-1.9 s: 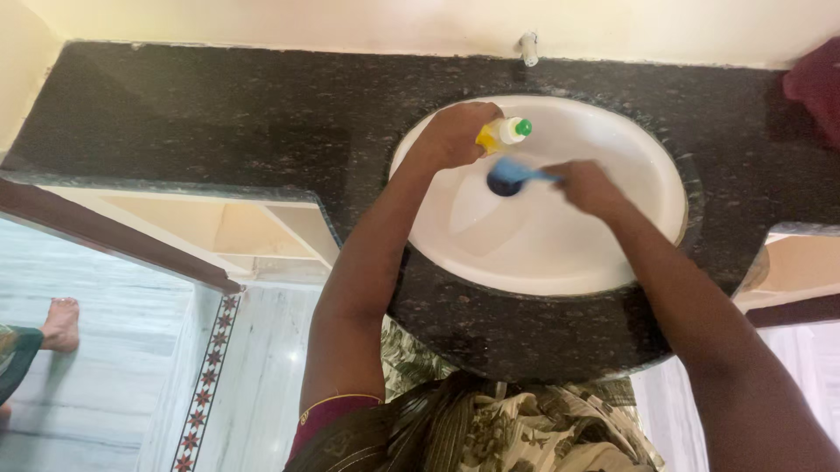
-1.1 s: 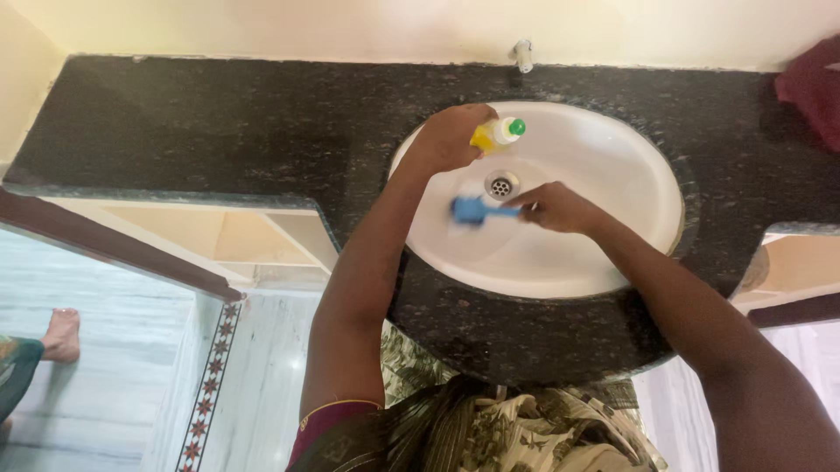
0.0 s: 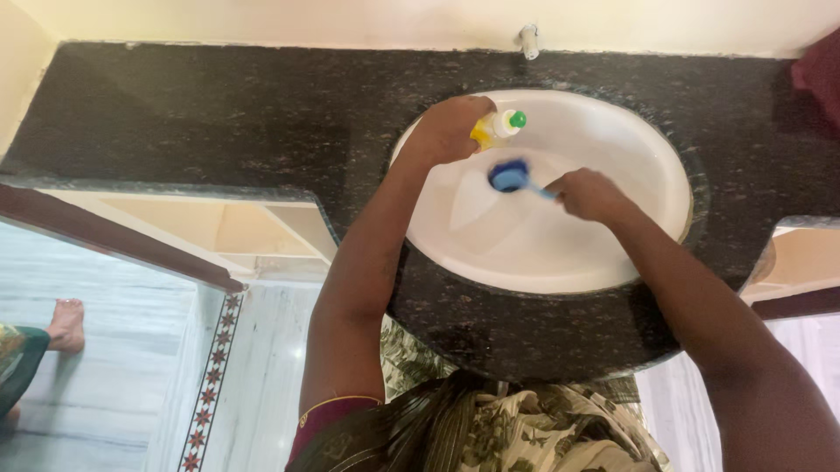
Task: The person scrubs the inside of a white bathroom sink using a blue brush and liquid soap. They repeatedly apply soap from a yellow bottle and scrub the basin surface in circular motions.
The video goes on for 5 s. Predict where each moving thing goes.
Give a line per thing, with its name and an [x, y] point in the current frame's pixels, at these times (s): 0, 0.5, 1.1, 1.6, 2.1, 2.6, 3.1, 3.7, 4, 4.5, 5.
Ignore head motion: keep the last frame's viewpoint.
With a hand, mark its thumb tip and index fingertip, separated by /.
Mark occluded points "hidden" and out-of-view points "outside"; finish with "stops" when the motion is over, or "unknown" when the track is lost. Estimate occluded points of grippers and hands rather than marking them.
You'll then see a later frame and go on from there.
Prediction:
blue scrub brush: [533, 186] [489, 214] [540, 178] [511, 220] [512, 204] [534, 178] [547, 168] [491, 216] [502, 203] [497, 208] [497, 212]
right hand: [564, 200]/[545, 193] [536, 231]/[511, 218] [557, 206]/[558, 202] [541, 233]/[528, 230] [538, 214]/[526, 199] [546, 193]/[532, 173] [553, 185]/[543, 164] [528, 216]/[511, 201] [529, 210]/[512, 194] [524, 220]/[506, 203] [530, 213]/[514, 203]

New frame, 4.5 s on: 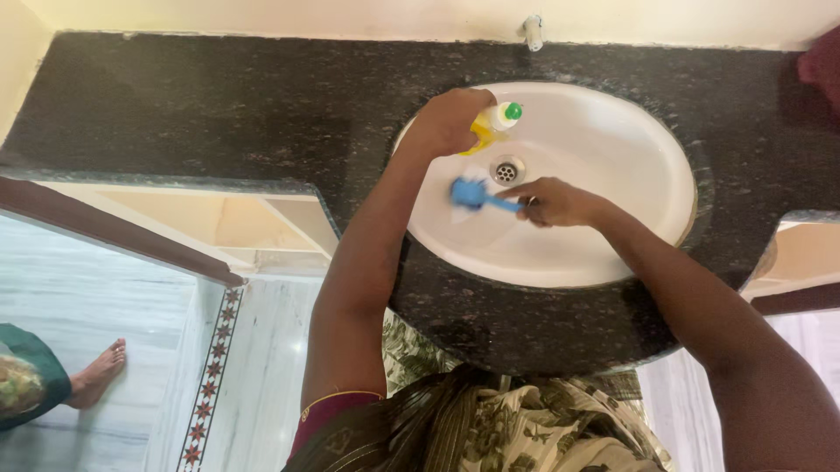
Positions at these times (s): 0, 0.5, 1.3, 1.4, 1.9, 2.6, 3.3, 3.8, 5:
blue scrub brush: [499, 202] [499, 206] [491, 215] [525, 188] [564, 167] [531, 183] [552, 179] [541, 172] [542, 190]
right hand: [526, 214]/[508, 197] [533, 208]/[516, 197] [525, 215]/[510, 205] [548, 198]/[534, 185] [575, 181]/[565, 168] [545, 198]/[530, 182] [579, 186]/[562, 175] [558, 190]/[541, 178] [557, 199]/[543, 190]

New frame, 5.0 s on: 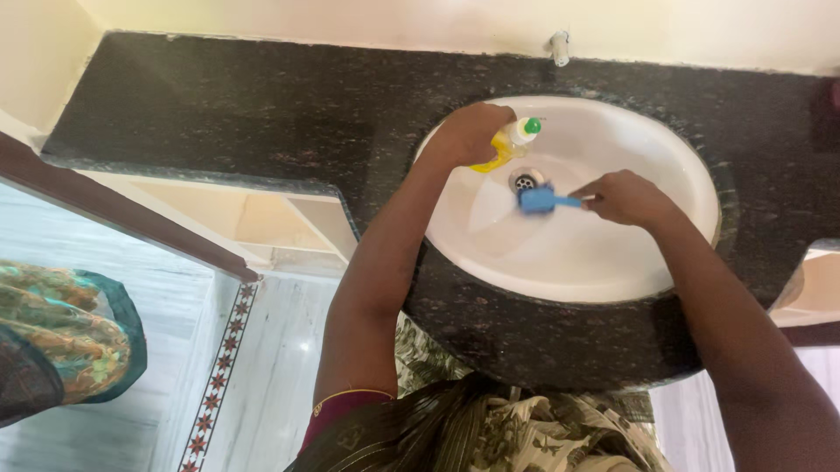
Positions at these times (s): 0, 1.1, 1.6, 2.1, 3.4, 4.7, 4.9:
yellow liquid soap bottle: [500, 144] [499, 92] [498, 135] [486, 159] [477, 191] [480, 169] [479, 170]
blue scrub brush: [564, 201] [516, 165] [543, 174] [549, 182] [580, 171] [555, 176] [560, 180]
left hand: [493, 151]/[509, 125] [513, 97]/[498, 55] [509, 150]/[505, 110] [501, 167]/[500, 134] [490, 197]/[485, 172] [502, 162]/[496, 130] [498, 163]/[493, 158]
right hand: [579, 210]/[565, 201] [537, 170]/[522, 161] [564, 184]/[548, 168] [564, 185]/[552, 173] [592, 176]/[582, 165] [581, 177]/[571, 167] [588, 179]/[570, 173]

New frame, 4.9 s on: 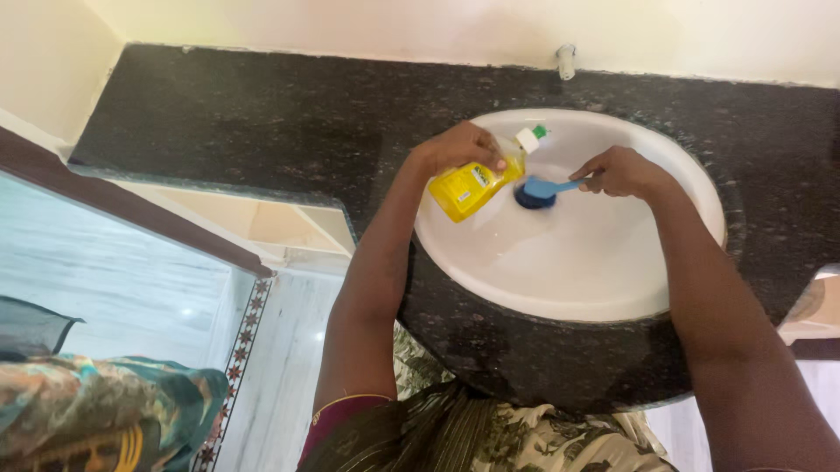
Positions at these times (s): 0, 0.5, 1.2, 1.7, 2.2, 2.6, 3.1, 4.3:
yellow liquid soap bottle: [482, 176] [485, 185] [493, 188] [479, 157] [475, 137] [513, 179] [480, 189] [497, 171]
blue scrub brush: [564, 186] [573, 157] [530, 143] [554, 176] [589, 184] [569, 177] [580, 200] [560, 204]
left hand: [500, 169]/[496, 164] [510, 169]/[505, 179] [517, 207]/[509, 162] [482, 179]/[495, 128] [479, 162]/[503, 118] [499, 205]/[525, 153] [486, 211]/[477, 186] [495, 195]/[506, 158]
right hand: [592, 186]/[575, 180] [584, 169]/[578, 155] [545, 173]/[547, 158] [578, 178]/[568, 158] [595, 195]/[601, 192] [578, 185]/[573, 171] [602, 198]/[585, 191] [585, 197]/[576, 193]

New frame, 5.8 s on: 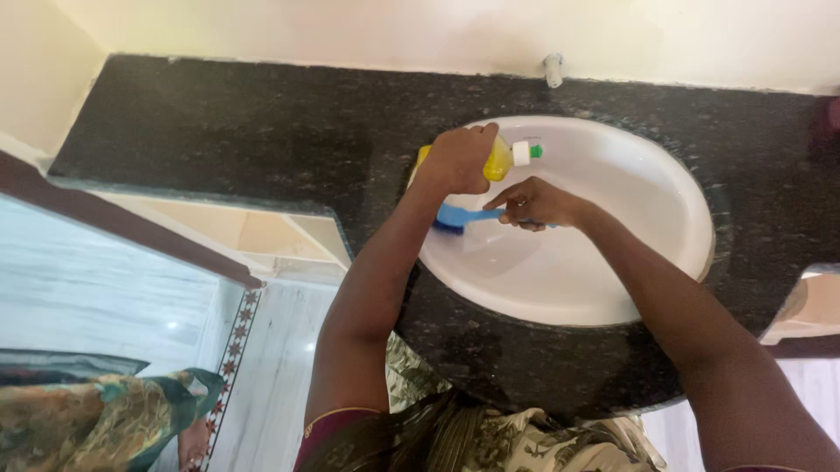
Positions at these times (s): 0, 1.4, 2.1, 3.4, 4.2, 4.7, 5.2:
yellow liquid soap bottle: [476, 159] [495, 180] [492, 180] [489, 175] stops
blue scrub brush: [480, 215] [610, 178] [567, 244] [560, 176] [558, 225] [549, 238] [509, 220]
left hand: [479, 178]/[488, 140] [502, 205]/[511, 145] [496, 206]/[503, 153] [497, 200]/[501, 143] [500, 195]/[499, 136] [497, 197]/[498, 142] [497, 198]/[496, 149]
right hand: [513, 215]/[500, 207] [632, 183]/[629, 170] [583, 225]/[580, 228] [566, 185]/[558, 172] [582, 216]/[573, 215] [575, 225]/[555, 220] [539, 219]/[524, 214]

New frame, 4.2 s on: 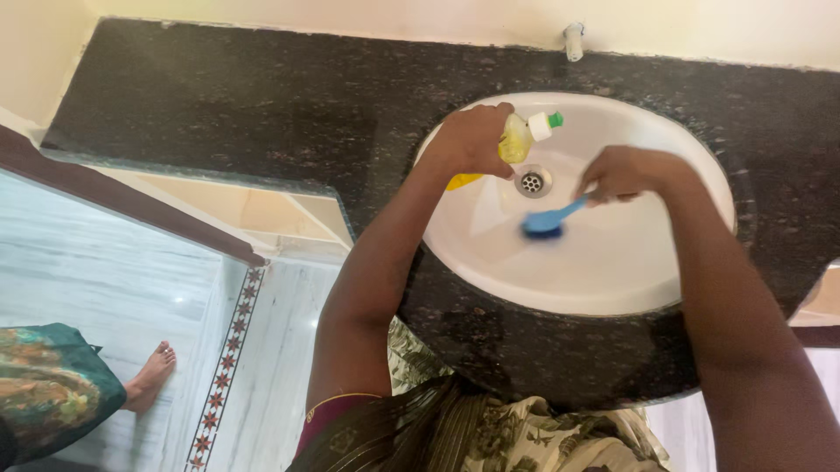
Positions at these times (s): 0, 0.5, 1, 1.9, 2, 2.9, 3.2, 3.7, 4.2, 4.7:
blue scrub brush: [568, 210] [558, 223] [517, 203] [555, 154] [580, 152] [656, 199] [636, 168] [590, 157] [572, 177] [526, 212]
left hand: [508, 178]/[509, 114] [505, 180]/[507, 121] [506, 181]/[505, 129] [505, 180]/[504, 123] [506, 182]/[505, 125] [505, 183]/[506, 125] [504, 184]/[503, 128] [506, 195]/[498, 150] stops
right hand: [594, 201]/[584, 199] [586, 209]/[565, 204] [549, 203]/[533, 197] [574, 157]/[574, 143] [596, 160]/[596, 146] [696, 180]/[705, 180] [669, 161]/[677, 168] [620, 159]/[612, 154] [603, 181]/[590, 170] [564, 196]/[552, 190]

